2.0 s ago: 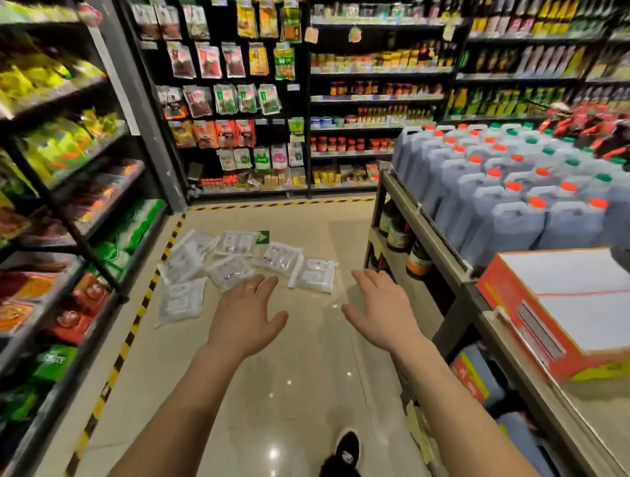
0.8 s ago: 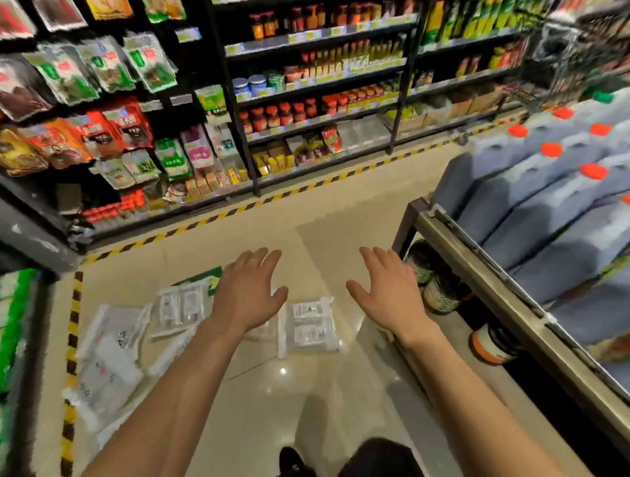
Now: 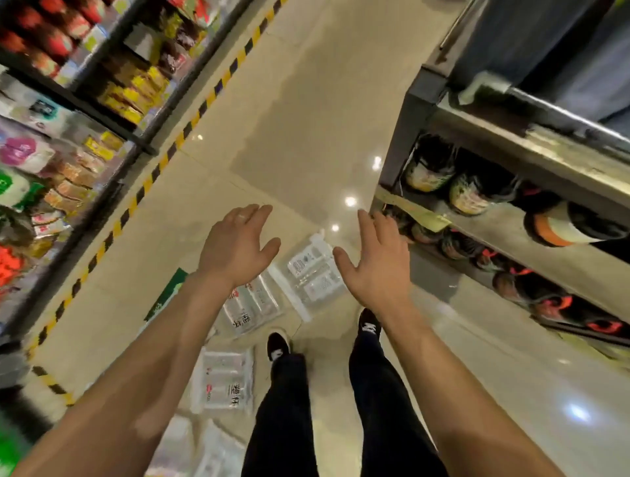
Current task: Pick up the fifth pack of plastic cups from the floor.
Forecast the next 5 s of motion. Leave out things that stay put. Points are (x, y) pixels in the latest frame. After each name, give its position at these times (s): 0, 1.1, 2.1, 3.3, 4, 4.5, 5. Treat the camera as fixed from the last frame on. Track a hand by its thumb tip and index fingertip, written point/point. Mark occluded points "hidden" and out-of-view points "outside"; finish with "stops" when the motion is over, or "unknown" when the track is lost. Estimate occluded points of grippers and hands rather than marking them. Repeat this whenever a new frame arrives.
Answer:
twin pack of clear plastic cups with white labels: (311, 273) (315, 274) (142, 176) hidden hidden hidden hidden
left hand: (277, 238)/(267, 203) (302, 257)/(298, 243) (69, 154)/(34, 99) unknown
right hand: (338, 247)/(364, 211) (321, 282)/(344, 280) (182, 159)/(246, 87) unknown

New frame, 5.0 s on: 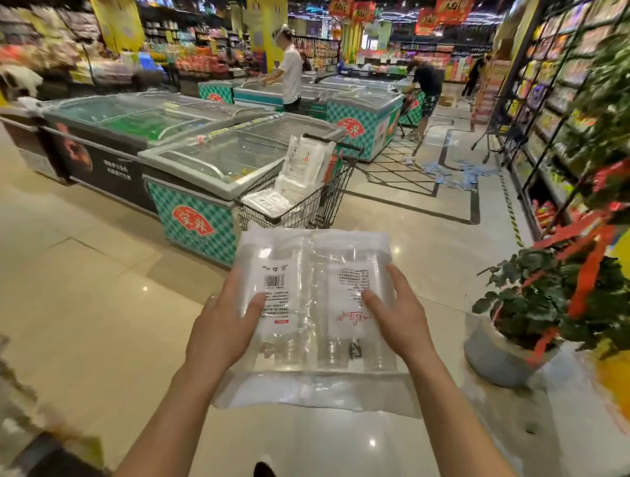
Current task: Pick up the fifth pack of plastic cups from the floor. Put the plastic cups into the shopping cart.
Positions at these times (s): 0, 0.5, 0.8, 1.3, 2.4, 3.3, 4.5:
twin pack of clear plastic cups with white labels: (317, 315) (312, 205) (313, 180) (312, 145) (274, 174) (282, 156) hidden
left hand: (261, 292)/(245, 257) (282, 196)/(270, 180) (288, 175)/(278, 163) (293, 149)/(279, 145) (264, 180)/(250, 176) (253, 148)/(240, 147) (297, 225)/(290, 243)
right hand: (366, 288)/(390, 259) (342, 196)/(359, 183) (335, 175)/(346, 165) (322, 143)/(327, 137) (279, 177)/(277, 172) (262, 142)/(254, 140) (263, 210)/(234, 220)

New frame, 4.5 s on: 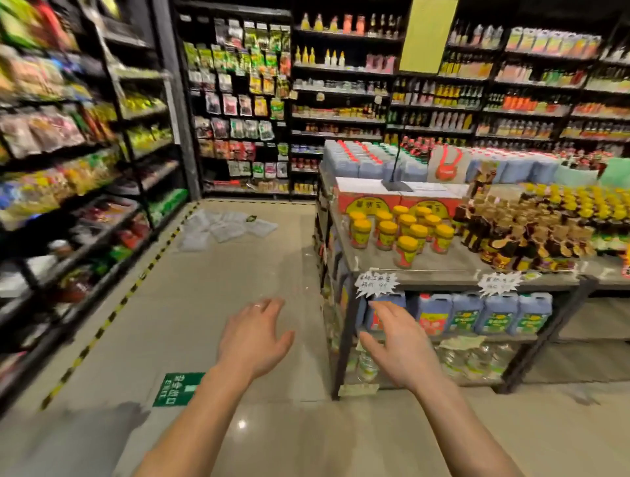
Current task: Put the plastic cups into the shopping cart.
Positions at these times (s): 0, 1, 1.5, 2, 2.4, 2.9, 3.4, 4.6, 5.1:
100-count pack of clear plastic cups: (261, 227) (261, 227) (261, 227) (261, 227) (261, 227) (261, 227) (261, 227) (267, 190) (272, 135)
left hand: (295, 329)/(283, 298) (246, 186)/(240, 177) (233, 162)/(230, 156) (236, 145)/(233, 142) (236, 145)/(234, 143) (246, 152)/(246, 154) (257, 179)/(256, 179) (260, 188)/(258, 184) (265, 132)/(263, 129)
right hand: (360, 333)/(369, 305) (264, 185)/(269, 177) (252, 162)/(256, 156) (251, 148)/(254, 144) (250, 149)/(253, 146) (255, 157)/(259, 158) (265, 182)/(268, 183) (272, 189)/(278, 188) (277, 133)/(284, 131)

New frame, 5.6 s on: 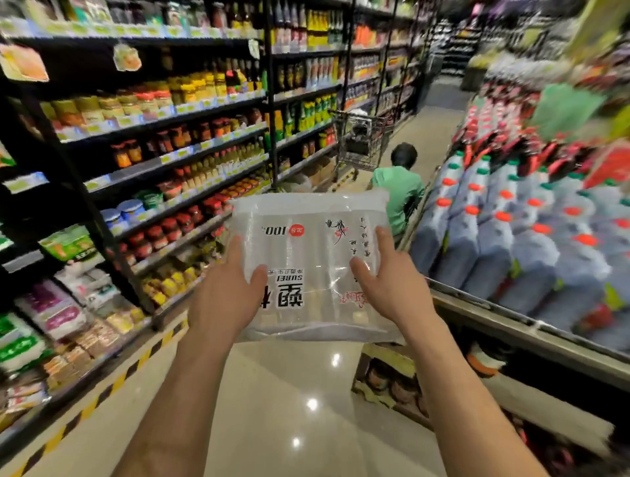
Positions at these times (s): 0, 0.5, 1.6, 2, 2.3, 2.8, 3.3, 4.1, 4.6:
100-count pack of clear plastic cups: (310, 266) outside hidden hidden hidden hidden hidden hidden hidden
left hand: (260, 262)/(235, 230) outside/(613, 284) unknown
right hand: (354, 254)/(381, 221) outside unknown

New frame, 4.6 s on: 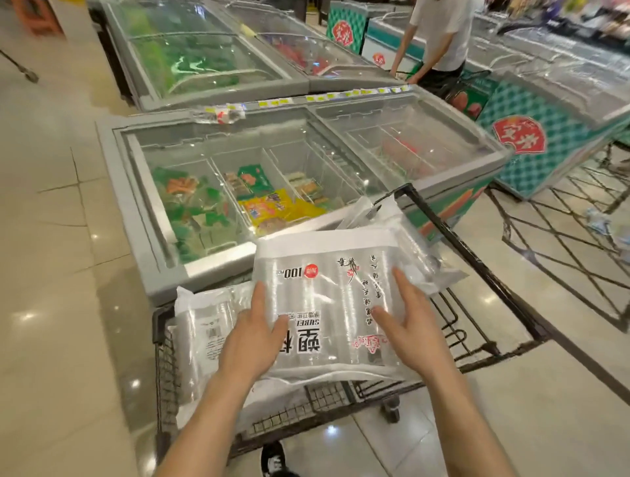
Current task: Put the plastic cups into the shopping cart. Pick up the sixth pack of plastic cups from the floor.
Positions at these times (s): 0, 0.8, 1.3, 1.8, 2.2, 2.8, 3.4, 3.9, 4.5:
100-count pack of clear plastic cups: (330, 303) (321, 273) (326, 260) (351, 269) (351, 269) hidden hidden hidden hidden
left hand: (285, 312)/(259, 278) (277, 326)/(262, 305) (271, 295)/(253, 276) (177, 284)/(127, 262) unknown
right hand: (374, 306)/(395, 265) (347, 284)/(353, 251) (325, 257)/(333, 226) (212, 258)/(206, 220) outside unknown

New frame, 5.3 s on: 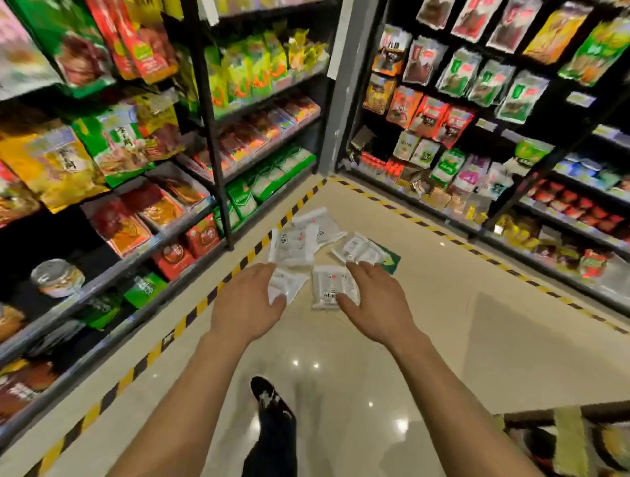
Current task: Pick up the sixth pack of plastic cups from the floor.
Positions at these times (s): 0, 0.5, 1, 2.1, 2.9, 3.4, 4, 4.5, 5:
twin pack of clear plastic cups with white labels: (285, 284) (285, 284) (285, 284) (262, 258) (130, 212) hidden hidden hidden hidden
left hand: (283, 292)/(273, 261) (260, 228)/(247, 221) (270, 269)/(256, 268) (256, 263)/(237, 266) (84, 268)/outside unknown
right hand: (339, 294)/(348, 265) (301, 209)/(304, 199) (297, 246)/(294, 239) (277, 245)/(276, 233) (142, 154)/(110, 126) unknown

